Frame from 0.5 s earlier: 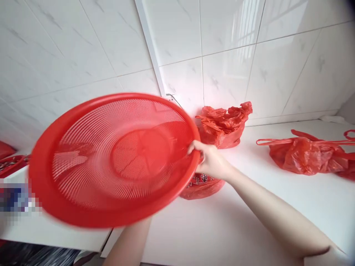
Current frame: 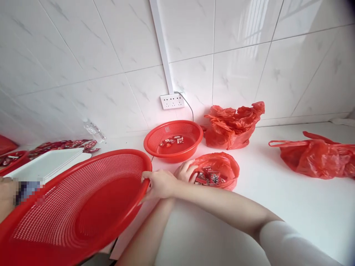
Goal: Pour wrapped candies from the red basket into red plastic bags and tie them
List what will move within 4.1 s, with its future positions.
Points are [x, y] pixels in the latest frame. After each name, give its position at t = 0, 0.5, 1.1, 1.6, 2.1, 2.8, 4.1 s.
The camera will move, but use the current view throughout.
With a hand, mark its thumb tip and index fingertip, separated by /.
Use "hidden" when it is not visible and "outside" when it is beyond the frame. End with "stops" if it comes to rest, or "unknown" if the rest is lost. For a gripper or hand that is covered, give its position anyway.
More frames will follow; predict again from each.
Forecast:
red plastic basket: [80, 205] [113, 171] stops
red plastic bag: [214, 172] [214, 172] [216, 164] [216, 157] [230, 151] [195, 169] [219, 151]
right hand: [138, 207]/[142, 187] [168, 181]/[162, 170] [235, 145]/[238, 147] [233, 135]/[234, 127] [261, 123]/[258, 119] [236, 168]/[222, 152] [254, 119]/[252, 114]

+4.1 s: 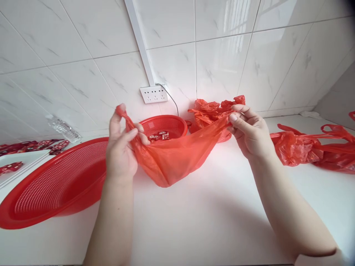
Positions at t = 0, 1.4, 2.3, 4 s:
red plastic bag: [175, 158] [189, 175] [194, 159] [320, 164]
left hand: [136, 131]/[128, 110] [181, 156]/[194, 152] [154, 141]/[167, 136] [171, 150]/[168, 152]
right hand: [230, 116]/[230, 110] [201, 144]/[196, 151] [258, 99]/[240, 128] [317, 145]/[329, 148]

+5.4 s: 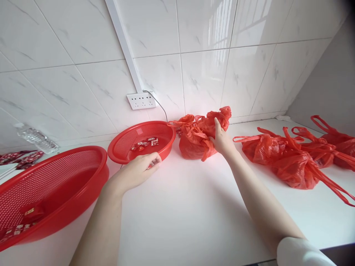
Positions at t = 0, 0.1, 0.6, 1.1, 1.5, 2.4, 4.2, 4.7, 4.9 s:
red plastic bag: hidden hidden hidden hidden [181, 122] hidden [172, 176] [170, 188] [167, 187]
bundle of crumpled red plastic bags: [200, 136] [200, 137] [205, 133] [206, 126] stops
left hand: [161, 163]/[158, 169] [161, 163]/[158, 169] [160, 164]/[156, 170] [153, 163]/[151, 170] [151, 162]/[149, 168] [184, 171]/[181, 171] [163, 187]/[165, 175] [171, 190]/[172, 189] [162, 172]/[166, 179]
right hand: [210, 135]/[215, 118] [211, 136]/[214, 124] [188, 142]/[186, 135] [186, 123]/[192, 116] [189, 112]/[190, 116] [186, 141]/[182, 143] [195, 177]/[191, 168] [176, 172]/[179, 170] [173, 184]/[171, 173]

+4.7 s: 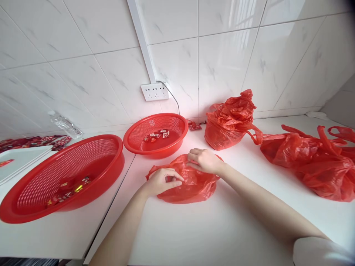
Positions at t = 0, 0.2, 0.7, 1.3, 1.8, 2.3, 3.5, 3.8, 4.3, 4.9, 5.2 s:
red plastic basket: [156, 135] [156, 135] [155, 135] [158, 128] [173, 115] [160, 114] [187, 119] [170, 115] stops
red plastic bag: [184, 183] [181, 181] [180, 176] [174, 186] stops
bunch of wrapped candies: [158, 135] [158, 135] [156, 136] [166, 142] [175, 148] [170, 149] [186, 149] [182, 149] stops
left hand: [181, 182]/[183, 180] [173, 163]/[176, 170] [148, 149]/[160, 154] [164, 162]/[167, 159] [175, 168]/[177, 159] [168, 164]/[171, 158] [176, 170]/[180, 166] [170, 166]/[172, 165] stops
right hand: [187, 165]/[189, 163] [184, 176]/[181, 165] [185, 175]/[183, 161] [188, 165]/[183, 161] [181, 173]/[178, 154] [184, 175]/[176, 170] [180, 177]/[176, 157] [186, 172]/[174, 166] [183, 177]/[173, 175] [181, 177]/[179, 176] [183, 175]/[181, 178]

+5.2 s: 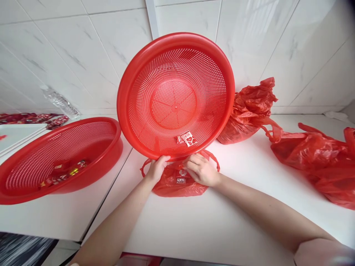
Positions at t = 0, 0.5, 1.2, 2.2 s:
red plastic basket: [175, 98] [193, 98] [182, 97] [178, 91]
bunch of wrapped candies: [186, 140] [193, 142] [188, 149] [188, 174]
left hand: [170, 155]/[173, 153] [176, 160]/[180, 159] [170, 155]/[173, 156] [161, 155]/[166, 145]
right hand: [187, 167]/[184, 171] [183, 165]/[184, 144] [187, 170]/[181, 161] [196, 151]/[203, 142]

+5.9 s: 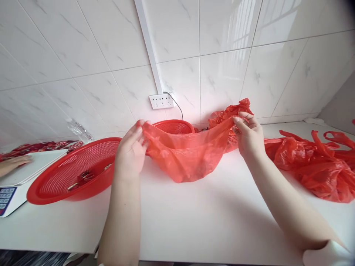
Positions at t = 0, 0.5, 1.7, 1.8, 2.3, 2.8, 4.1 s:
red plastic bag: [187, 154] [200, 168] [190, 164] [194, 163] [195, 175] [198, 159] [217, 166]
left hand: [141, 128]/[145, 122] [211, 159]/[213, 149] [196, 148]/[200, 150] [202, 168]/[199, 152] [203, 160]/[200, 143] [173, 132]/[174, 144] [183, 157]/[176, 162]
right hand: [234, 118]/[239, 114] [206, 151]/[200, 148] [200, 153]/[198, 153] [198, 149]/[191, 142] [196, 145]/[193, 145] [213, 124]/[220, 138] [214, 160]/[208, 159]

